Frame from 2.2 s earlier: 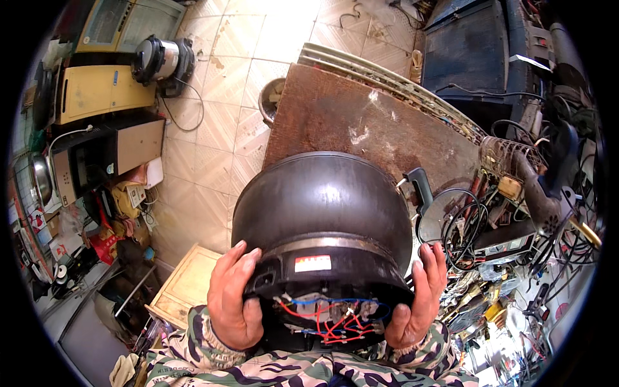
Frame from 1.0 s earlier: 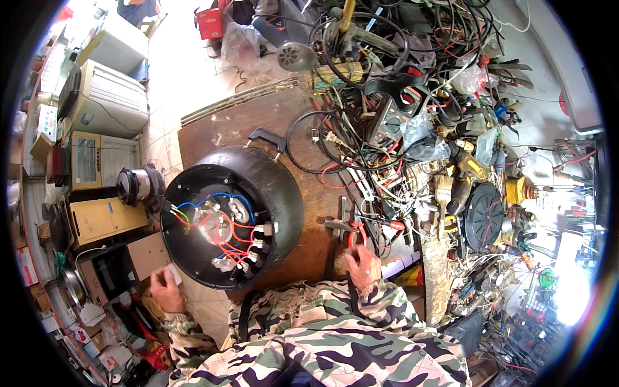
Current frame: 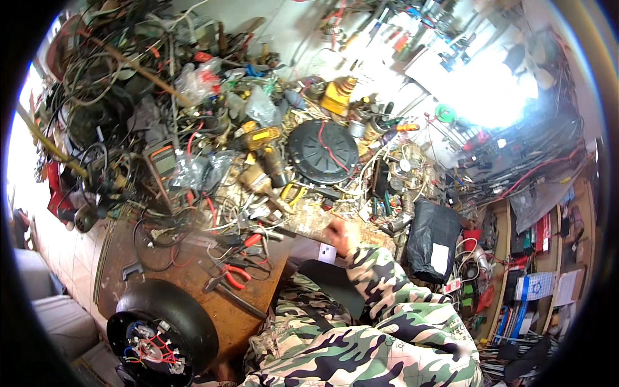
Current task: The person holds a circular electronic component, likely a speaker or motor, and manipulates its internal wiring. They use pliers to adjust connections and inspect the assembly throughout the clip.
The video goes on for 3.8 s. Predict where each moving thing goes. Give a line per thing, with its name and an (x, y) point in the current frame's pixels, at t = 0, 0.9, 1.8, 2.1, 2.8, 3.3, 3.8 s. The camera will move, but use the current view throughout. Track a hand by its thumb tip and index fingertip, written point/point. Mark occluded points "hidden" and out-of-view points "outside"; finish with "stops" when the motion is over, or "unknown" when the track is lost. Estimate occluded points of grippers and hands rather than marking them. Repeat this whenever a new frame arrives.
small round tin of screws: hidden (366, 122) (194, 276) stops
left hand: (227, 350)/(224, 349) (249, 350)/(246, 353) (244, 341)/(242, 339) (236, 318)/(235, 318) (213, 293)/(195, 288) (214, 290)/(196, 282) (215, 286)/(197, 279)
right hand: (325, 231)/(328, 229) (365, 126)/(366, 125) (209, 287)/(201, 279) (205, 274)/(199, 269) (197, 269)/(198, 268) (199, 266)/(200, 264) (200, 266)/(202, 263)

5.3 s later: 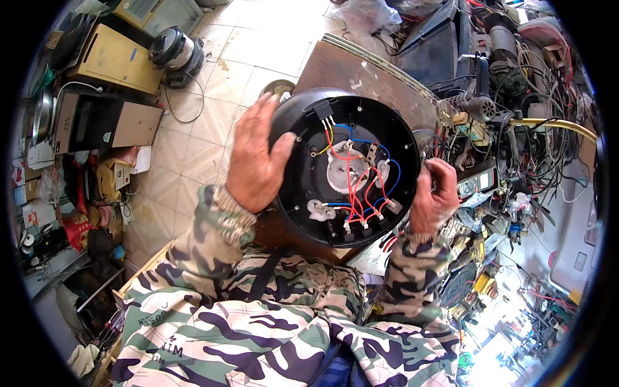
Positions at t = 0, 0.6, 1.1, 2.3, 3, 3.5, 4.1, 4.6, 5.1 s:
black electric cooking pot with exposed wiring: (340, 166) (342, 170) (341, 167) (341, 167) (340, 167) (338, 164) (333, 150) stops
left hand: (285, 135)/(273, 97) (298, 121)/(302, 104) (311, 167)/(306, 153) (312, 155)/(316, 145) (313, 156)/(315, 144) (309, 159)/(309, 148) (289, 162)/(290, 134) stops
right hand: (423, 167)/(427, 163) (408, 163)/(417, 159) (342, 175)/(344, 163) (339, 182)/(342, 171) (340, 179)/(343, 169) (330, 166)/(332, 156) (319, 165)/(318, 159) (322, 166)/(319, 157) (326, 167)/(322, 156)

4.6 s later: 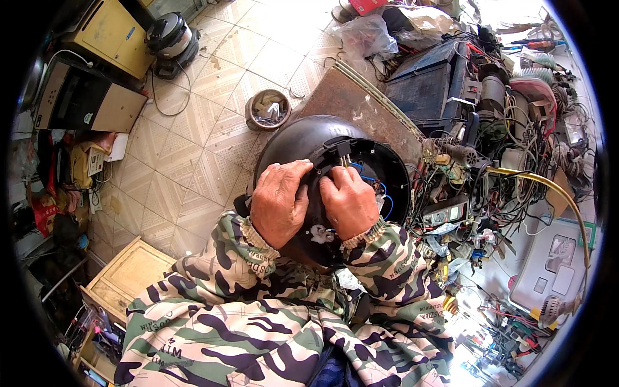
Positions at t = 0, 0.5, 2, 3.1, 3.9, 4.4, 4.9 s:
black electric cooking pot with exposed wiring: (331, 174) (331, 176) (329, 180) (331, 178) (345, 186) (330, 184) (306, 183)
left hand: (299, 186)/(308, 163) (299, 186)/(308, 162) (298, 187)/(307, 162) (296, 186)/(304, 164) (286, 184)/(294, 161) (272, 177)/(271, 151) (245, 165)/(247, 140)
right hand: (327, 193)/(326, 185) (330, 194)/(328, 184) (331, 191)/(331, 184) (327, 189)/(329, 184) (313, 183)/(318, 184) (325, 242)/(333, 234) (384, 246)/(390, 243)

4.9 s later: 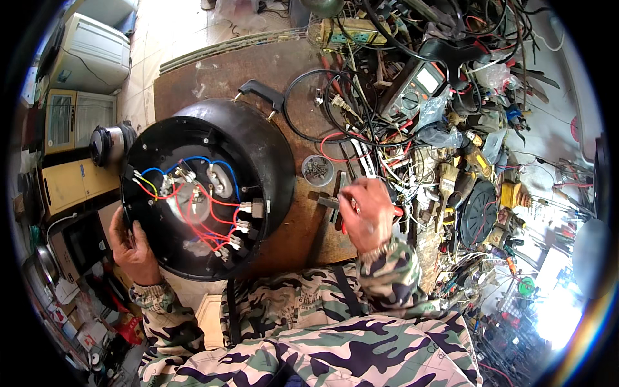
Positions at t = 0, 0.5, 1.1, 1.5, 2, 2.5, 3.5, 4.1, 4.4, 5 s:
black electric cooking pot with exposed wiring: (207, 190) (207, 192) (199, 196) (196, 197) (175, 203) (176, 203) (177, 203) (178, 203) (182, 201) (209, 191)
left hand: (133, 225)/(118, 209) (136, 224)/(121, 208) (144, 219)/(129, 204) (148, 218)/(130, 202) (152, 220)/(131, 204) (151, 219)/(130, 202) (149, 218)/(129, 201) (150, 220)/(129, 203) (149, 219)/(130, 202) (140, 222)/(125, 205)
right hand: (340, 198)/(345, 191) (322, 167)/(324, 161) (334, 165)/(334, 158) (242, 174)/(238, 163) (227, 161)/(219, 152) (230, 157)/(224, 148) (237, 156)/(240, 154) (227, 158)/(231, 154) (221, 157)/(235, 154) (343, 181)/(347, 174)

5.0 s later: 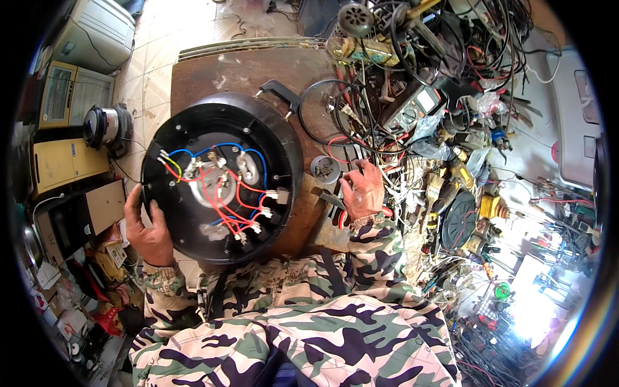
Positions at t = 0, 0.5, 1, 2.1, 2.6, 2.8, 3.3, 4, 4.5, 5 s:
left hand: (150, 204)/(136, 185) (141, 208)/(126, 192) (154, 205)/(140, 187) (166, 195)/(149, 178) (172, 197)/(150, 177) stops
right hand: (343, 180)/(348, 175) (331, 174)/(333, 169) (335, 168)/(337, 164) (250, 227)/(250, 227) (253, 221)/(251, 216) (253, 223)/(255, 218) (257, 224)/(258, 223) stops

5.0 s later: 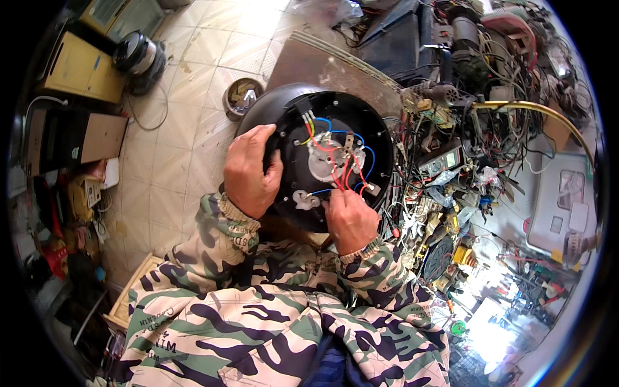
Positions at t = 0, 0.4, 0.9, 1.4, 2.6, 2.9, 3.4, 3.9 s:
left hand: (272, 151)/(270, 125) (257, 149)/(254, 124) (231, 141)/(227, 122) (333, 247)/(336, 247) (337, 243)/(347, 233) (340, 243)/(349, 233) (345, 244)/(355, 235) (369, 265)/(379, 243)
right hand: (329, 202)/(335, 203) (309, 224)/(319, 220) (358, 240)/(361, 242) (373, 214)/(385, 207) (350, 229)/(359, 215) (356, 235)/(361, 227) (406, 267)/(412, 268) (390, 275)/(401, 268)

